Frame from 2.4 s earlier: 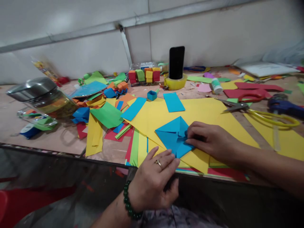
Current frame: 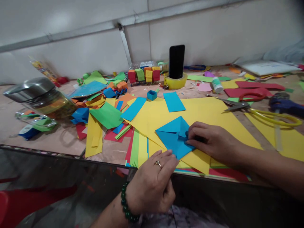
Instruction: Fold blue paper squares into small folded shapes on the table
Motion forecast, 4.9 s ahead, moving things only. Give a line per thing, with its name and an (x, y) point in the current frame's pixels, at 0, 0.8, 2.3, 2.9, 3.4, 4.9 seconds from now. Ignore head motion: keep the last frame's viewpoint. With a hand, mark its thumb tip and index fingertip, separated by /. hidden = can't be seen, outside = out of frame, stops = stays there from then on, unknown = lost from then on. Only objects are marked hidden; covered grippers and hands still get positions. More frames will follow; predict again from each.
left hand: (168, 181)/(180, 161) (178, 178)/(184, 163) (186, 181)/(188, 164) (192, 177)/(190, 161) (189, 166)/(185, 148) (195, 164)/(185, 144)
right hand: (187, 141)/(190, 142) (187, 140)/(190, 142) (216, 147)/(200, 146) (205, 142)/(195, 140) (187, 138)/(192, 141) (213, 135)/(208, 133)

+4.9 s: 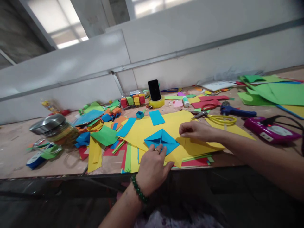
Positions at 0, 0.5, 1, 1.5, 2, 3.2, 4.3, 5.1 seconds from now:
folded blue origami paper: (162, 141) (162, 141) (161, 142) (162, 144) (160, 144) (159, 153) (160, 151) (151, 100)
left hand: (173, 161)/(166, 147) (182, 171)/(170, 149) (177, 183)/(168, 153) (176, 179)/(165, 163) (164, 153)/(158, 136) (172, 176)/(159, 145) (151, 152)/(149, 161) (150, 110)/(154, 109)
right hand: (181, 136)/(180, 136) (180, 150)/(181, 150) unknown

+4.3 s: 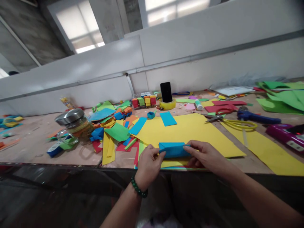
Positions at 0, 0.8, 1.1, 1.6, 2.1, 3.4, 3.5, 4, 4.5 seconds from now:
folded blue origami paper: (174, 151) (171, 99) (171, 109) (173, 112) (173, 113) (174, 114) (173, 114) (173, 117) (171, 116)
left hand: (164, 151)/(161, 161) (170, 108)/(171, 108) (169, 112)/(170, 113) (169, 113)/(168, 116) (172, 115)/(167, 105) (172, 117)/(168, 106) (172, 117)/(163, 103) (168, 115)/(166, 116) (161, 111)/(164, 110)
right hand: (182, 146)/(187, 153) (187, 103)/(188, 104) (180, 108)/(181, 113) (179, 111)/(181, 112) (178, 113)/(178, 109) (178, 113)/(181, 101) (177, 114)/(178, 107) (176, 115)/(172, 110) (178, 117)/(175, 115)

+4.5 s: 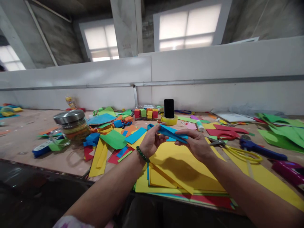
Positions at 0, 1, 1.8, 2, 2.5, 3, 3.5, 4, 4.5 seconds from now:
folded blue origami paper: (172, 134) (165, 136) (177, 142) (181, 142) (179, 142) (180, 147) (182, 147) stops
left hand: (163, 126)/(166, 126) (166, 124)/(168, 125) (180, 147)/(187, 143) (177, 143)/(187, 144) (177, 145)/(184, 146) (179, 145)/(181, 150) (177, 145)/(182, 148) (180, 145)/(186, 150) (180, 145)/(186, 144)
right hand: (179, 136)/(177, 133) (170, 149)/(162, 144) (182, 139)/(180, 138) (182, 140)/(179, 138) (183, 142)/(180, 138) (181, 143)/(178, 142) (183, 141)/(180, 141) (184, 142)/(182, 144) (184, 145)/(183, 143)

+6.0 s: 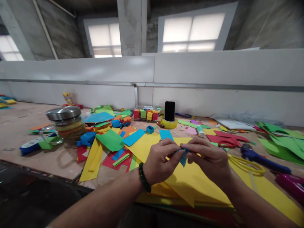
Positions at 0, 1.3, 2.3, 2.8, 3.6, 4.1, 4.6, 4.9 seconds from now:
folded blue origami paper: (183, 156) (189, 157) (189, 158) (190, 156) (189, 155) stops
left hand: (184, 153)/(187, 156) (186, 152)/(180, 153) (186, 151)/(179, 154) (184, 153)/(183, 153) (190, 152)/(183, 152) (184, 151)/(182, 151) (183, 150)/(183, 152) (184, 154)/(186, 150)
right hand: (186, 152)/(181, 146) (185, 153)/(186, 151) (184, 149)/(182, 152) (186, 148)/(185, 152) (184, 146)/(185, 151) (184, 145)/(187, 150) stops

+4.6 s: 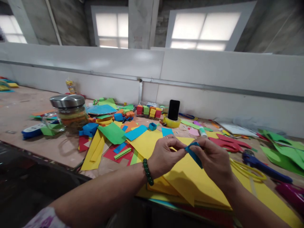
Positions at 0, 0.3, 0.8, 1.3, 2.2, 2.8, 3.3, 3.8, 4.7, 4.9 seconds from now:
folded blue origami paper: (194, 155) (195, 153) (195, 154) (196, 155) (192, 152) (192, 155) (189, 161) (185, 160) (191, 151) (189, 155)
left hand: (189, 150)/(188, 151) (190, 154)/(192, 150) (191, 150)/(192, 151) (191, 150)/(192, 151) (187, 147)/(190, 151) (188, 148)/(188, 154) (185, 149)/(185, 156) (187, 150)/(186, 152) (187, 139)/(192, 152) (196, 149)/(193, 157)
right hand: (190, 145)/(191, 151) (190, 144)/(192, 149) (191, 145)/(192, 150) (191, 145)/(193, 151) (196, 148)/(194, 143) (194, 145)/(190, 145) (186, 148)/(188, 151) (187, 143)/(189, 147) (202, 132)/(201, 137) (197, 135)/(196, 140)

